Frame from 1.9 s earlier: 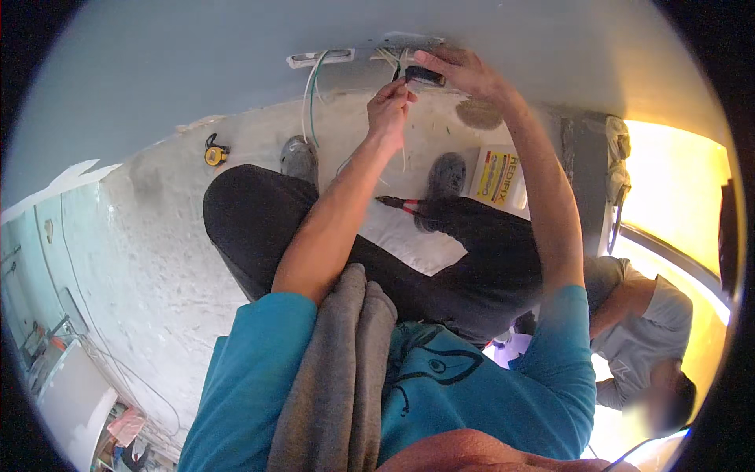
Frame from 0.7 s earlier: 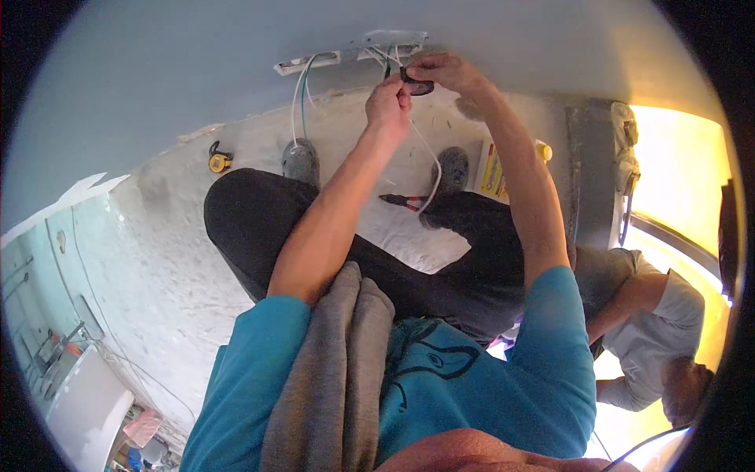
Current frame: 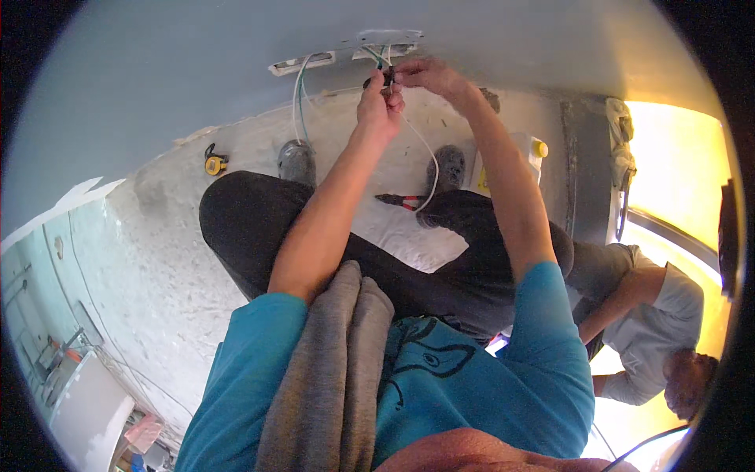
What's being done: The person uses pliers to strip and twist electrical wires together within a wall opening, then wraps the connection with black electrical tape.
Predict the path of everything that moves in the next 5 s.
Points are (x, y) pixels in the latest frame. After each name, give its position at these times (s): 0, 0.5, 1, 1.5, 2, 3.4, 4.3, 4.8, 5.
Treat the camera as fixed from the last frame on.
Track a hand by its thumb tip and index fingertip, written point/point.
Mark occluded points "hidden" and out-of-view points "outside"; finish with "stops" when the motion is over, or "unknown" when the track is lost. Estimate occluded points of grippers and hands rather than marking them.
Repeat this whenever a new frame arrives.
black electrical tape roll: (375, 83) (383, 80) (392, 78) (399, 77) (391, 79) (366, 65) (397, 68) (414, 70) (418, 70)
spliced white electrical wires: (410, 125) (413, 126) (395, 128) (398, 122) (412, 120) (414, 137) (397, 119) (402, 118) (426, 120)
left hand: (377, 71)/(388, 76) (375, 70)/(381, 67) (383, 76)/(388, 81) (392, 73)/(391, 79) (389, 74)/(391, 74) (370, 69)/(389, 58) (396, 71)/(396, 71) (392, 60)/(393, 65) (400, 60)/(402, 63)
right hand: (399, 78)/(391, 74) (355, 79)/(358, 69) (384, 72)/(400, 65) (399, 77)/(402, 74) (398, 75)/(390, 71) (370, 72)/(367, 51) (391, 69)/(401, 71) (403, 62)/(406, 65) (409, 57)/(408, 56)

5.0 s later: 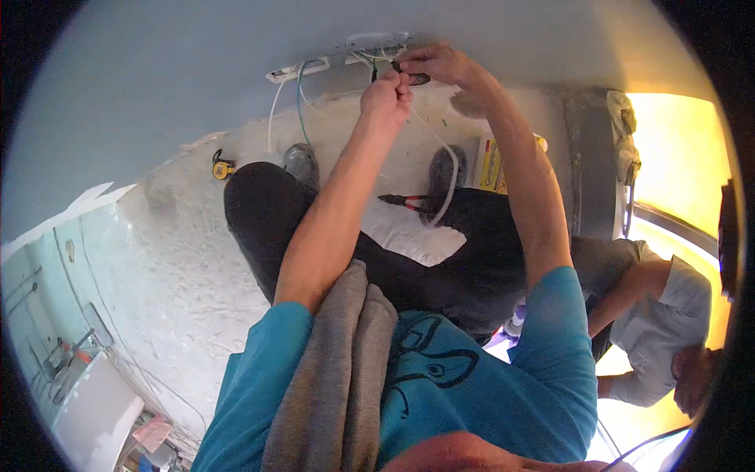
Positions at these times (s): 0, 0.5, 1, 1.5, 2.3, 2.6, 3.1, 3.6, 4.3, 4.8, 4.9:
black electrical tape roll: (414, 77) (388, 75) (377, 77) (374, 74) (408, 79) (406, 76) (393, 74) (384, 78) (365, 67) (400, 60) (394, 67)
spliced white electrical wires: (425, 125) (428, 118) (429, 119) (433, 124) (393, 130) (386, 134) (424, 122) (428, 120) (404, 123) (398, 123) (394, 122)
right hand: (404, 65)/(403, 64) (405, 68)/(392, 64) (400, 69)/(388, 62) (379, 81)/(370, 56) (387, 72)/(401, 72) (393, 71)/(396, 71) (401, 67)/(396, 62) (404, 69)/(395, 62) (365, 69)/(353, 50) (376, 66)/(394, 64) (379, 61)/(398, 61)

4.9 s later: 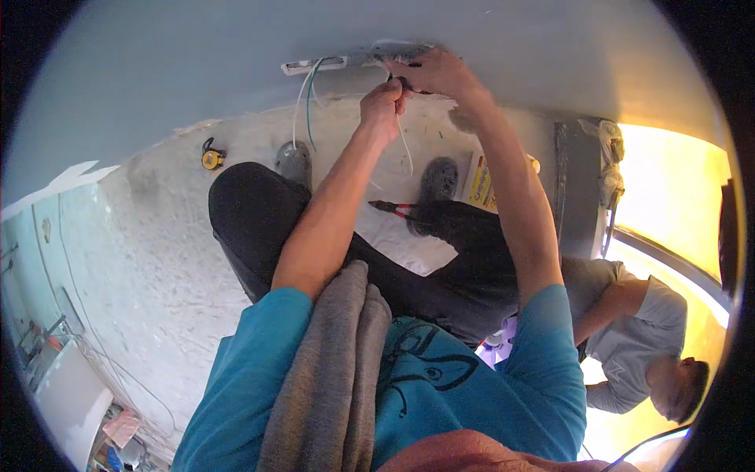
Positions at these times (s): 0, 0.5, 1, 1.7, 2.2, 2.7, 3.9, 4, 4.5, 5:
black electrical tape roll: (410, 78) (413, 83) (401, 84) (400, 86) (392, 88) (393, 81) (415, 98) (415, 98) (399, 93) hidden
spliced white electrical wires: (401, 131) (392, 132) (423, 135) (435, 129) (432, 131) (415, 134) (414, 136) (418, 136) (409, 136) (413, 140)
left hand: (402, 83)/(406, 86) (402, 82)/(400, 85) (407, 87)/(410, 87) (419, 91)/(420, 86) (410, 87)/(409, 83) (395, 86)/(399, 81) (394, 86)/(398, 89) (395, 84)/(400, 88) (390, 81)/(400, 86) (388, 79)/(396, 87)
right hand: (398, 70)/(414, 72) (410, 76)/(415, 77) (411, 79)/(410, 72) (421, 86)/(407, 75) (415, 84)/(413, 68) (388, 92)/(387, 67) (411, 86)/(407, 85) (411, 87)/(406, 85) (404, 86)/(393, 83) (380, 87)/(377, 74)

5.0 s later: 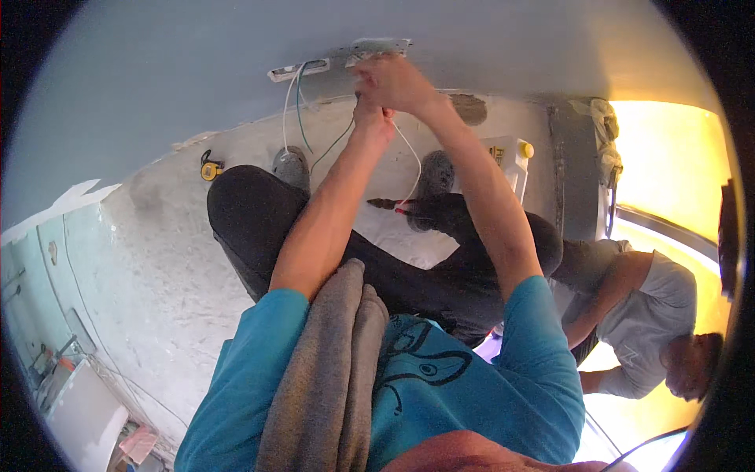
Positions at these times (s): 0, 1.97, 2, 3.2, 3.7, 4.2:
black electrical tape roll: hidden (410, 83) (407, 83) hidden (408, 158) (415, 166)
spliced white electrical wires: (400, 133) (371, 123) (368, 124) (372, 120) (372, 130) (368, 121)
left hand: (369, 76)/(378, 83) (387, 79)/(388, 87) (387, 79)/(387, 87) (389, 72)/(384, 80) (390, 75)/(377, 84) (376, 72)/(381, 79)
right hand: (361, 84)/(357, 73) (394, 82)/(397, 79) (393, 83)/(397, 80) (416, 91)/(418, 93) (396, 166)/(397, 157) (400, 175)/(403, 149)

